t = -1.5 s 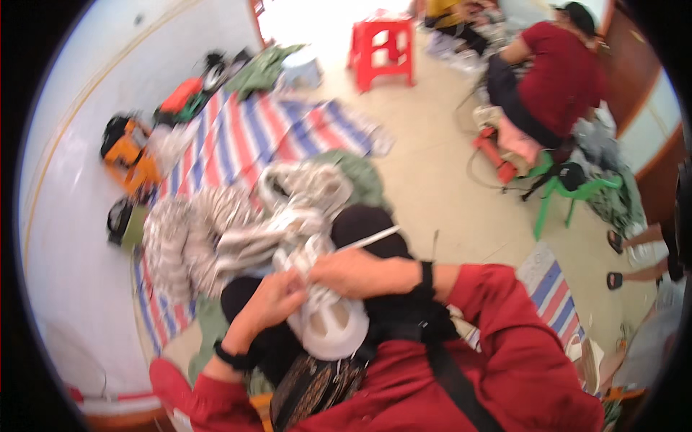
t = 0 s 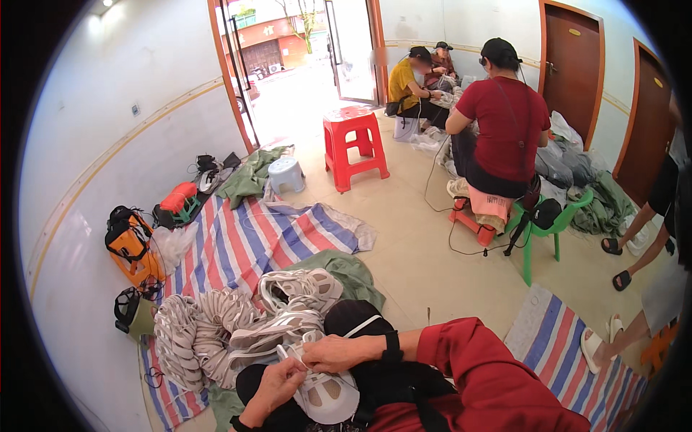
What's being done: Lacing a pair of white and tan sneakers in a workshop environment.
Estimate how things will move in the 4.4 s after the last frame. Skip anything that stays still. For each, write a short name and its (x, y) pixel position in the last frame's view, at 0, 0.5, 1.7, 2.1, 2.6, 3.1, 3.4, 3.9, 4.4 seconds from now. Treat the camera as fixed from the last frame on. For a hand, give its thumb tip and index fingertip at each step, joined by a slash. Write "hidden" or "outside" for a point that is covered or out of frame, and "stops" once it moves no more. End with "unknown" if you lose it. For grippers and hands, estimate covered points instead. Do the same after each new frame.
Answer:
white flat shoelace: (307, 365) (306, 371) (325, 368) (311, 364) (316, 371) (312, 374) (304, 377) (310, 372) (312, 372)
left hand: (303, 375)/(302, 371) (229, 404)/(226, 405) outside (195, 412)/(196, 405) (302, 390)/(304, 385) (238, 379)/(243, 380) (214, 378)/(215, 375) (296, 384)/(297, 377) (306, 385)/(302, 375)
right hand: (314, 369)/(314, 364) (320, 369)/(319, 361) (366, 350)/(374, 343) (417, 332)/(417, 331) (479, 371)/(477, 374) (537, 375)/(539, 379) (617, 282)/(608, 272) (391, 256)/(380, 252) (323, 370)/(322, 364)

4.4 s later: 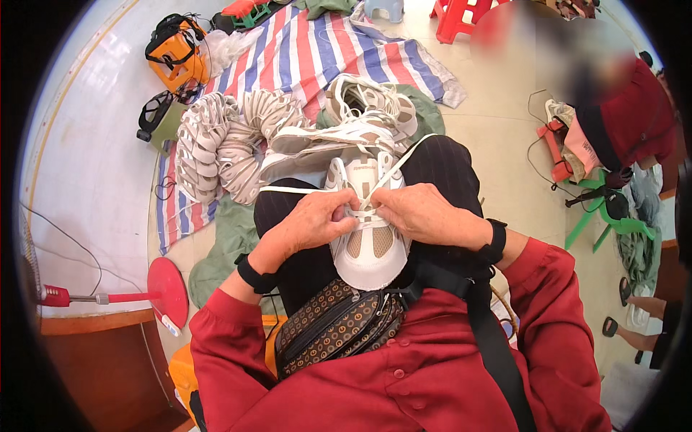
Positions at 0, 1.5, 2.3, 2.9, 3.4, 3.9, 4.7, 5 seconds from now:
white and tan sneaker upper: (368, 221) (383, 220) (379, 216) (374, 221) (375, 218) (376, 217) (373, 216) (373, 223)
white flat shoelace: (367, 211) (386, 218) (386, 219) (376, 219) (378, 217) (377, 217) (371, 225) (362, 239)
left hand: (352, 225)/(352, 211) (371, 225)/(356, 218) (365, 221)/(367, 209) (365, 224)/(361, 217) (362, 221)/(359, 211) (363, 222)/(361, 218) (356, 239)/(347, 229) (315, 279)/(304, 273)
right hand: (383, 213)/(383, 206) (417, 230)/(427, 223) (571, 256)/(571, 254) (397, 235)/(390, 222) (400, 231)/(388, 215) (399, 230)/(388, 216) (396, 233)/(388, 222) (393, 238)/(386, 230)

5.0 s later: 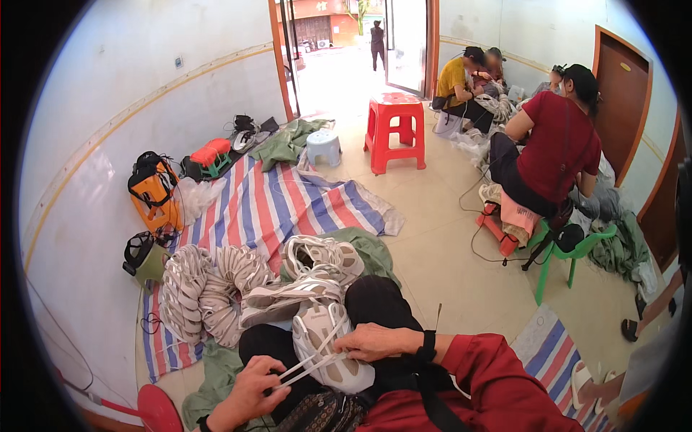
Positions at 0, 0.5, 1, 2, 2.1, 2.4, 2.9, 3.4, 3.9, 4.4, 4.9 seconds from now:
white flat shoelace: (322, 360) (311, 354) (325, 355) (338, 348) (338, 347) (334, 345) (335, 349) (327, 344) (335, 342) (332, 341) (324, 338)
left hand: (290, 391)/(281, 387) (170, 376)/(162, 388) (132, 365)/(126, 374) (308, 362)/(308, 359) (305, 362)/(307, 360) (302, 353)/(301, 349) (277, 350)/(283, 349) (303, 363)/(306, 350) (323, 356)/(328, 349) (316, 351)/(316, 346) (311, 345)/(307, 339)
right hand: (350, 356)/(343, 351) (354, 349)/(344, 344) (353, 351)/(344, 346) (369, 334)/(369, 331) (368, 327)/(371, 326) (358, 308)/(362, 306) (400, 274)/(398, 269) (352, 348)/(338, 337) (352, 336)/(354, 331) (348, 335)/(346, 330) (340, 325)/(339, 320)

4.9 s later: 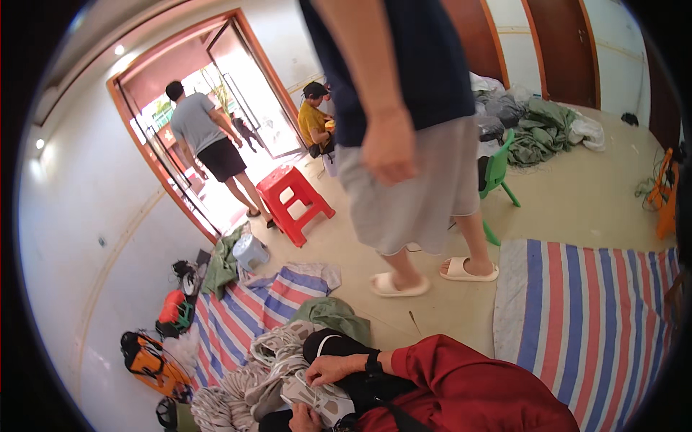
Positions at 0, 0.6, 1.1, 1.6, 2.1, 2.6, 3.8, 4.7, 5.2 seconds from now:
left hand: (313, 410)/(308, 408) (307, 411)/(300, 404) (305, 412)/(300, 402) (316, 421)/(315, 412) (310, 418)/(310, 412) (316, 418)/(316, 410) (324, 420)/(322, 412) (316, 418)/(311, 407) (320, 415)/(317, 409)
right hand: (316, 386)/(313, 383) (312, 385)/(309, 383) (325, 382)/(321, 380) (329, 388)/(324, 386) (335, 369)/(330, 370) (324, 364)/(324, 364) (316, 358)/(309, 354) (329, 411)/(322, 408) (336, 406)/(328, 402)

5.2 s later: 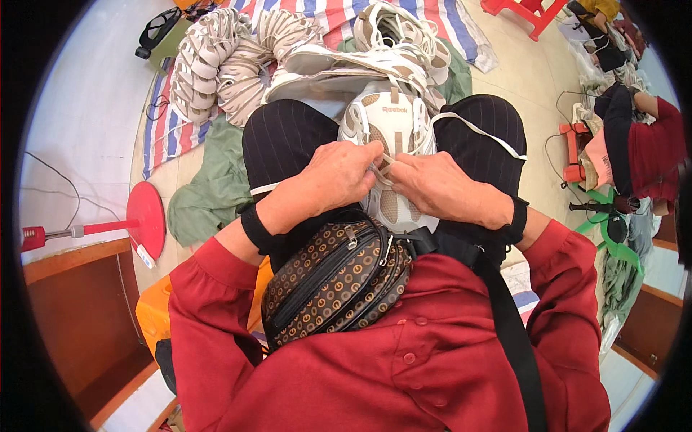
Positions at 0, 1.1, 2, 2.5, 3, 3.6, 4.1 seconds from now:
left hand: (368, 173)/(373, 161) (361, 175)/(370, 164) (361, 173)/(365, 167) (363, 179)/(376, 178) (363, 177)/(373, 168) (340, 162)/(341, 148) (297, 157)/(300, 150)
right hand: (404, 191)/(405, 178) (426, 144)/(427, 137) (459, 121)/(454, 113) (471, 117)/(456, 109) (507, 111)/(502, 103) (532, 121)/(538, 124) (558, 132)/(555, 130)

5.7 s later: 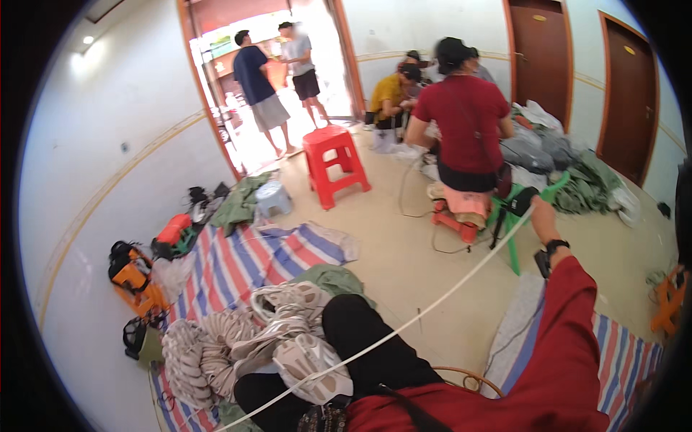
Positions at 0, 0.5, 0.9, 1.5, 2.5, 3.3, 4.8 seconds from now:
left hand: outside outside outside (244, 373)/(245, 365) (282, 384)/(285, 380) (302, 385)/(300, 385) (302, 391)/(303, 388)
right hand: (533, 200)/(534, 207) (540, 201)/(539, 200) (443, 255)/(432, 250) (326, 347)/(325, 346) (329, 357)/(323, 356) (329, 357)/(319, 356) (327, 356)/(318, 356)

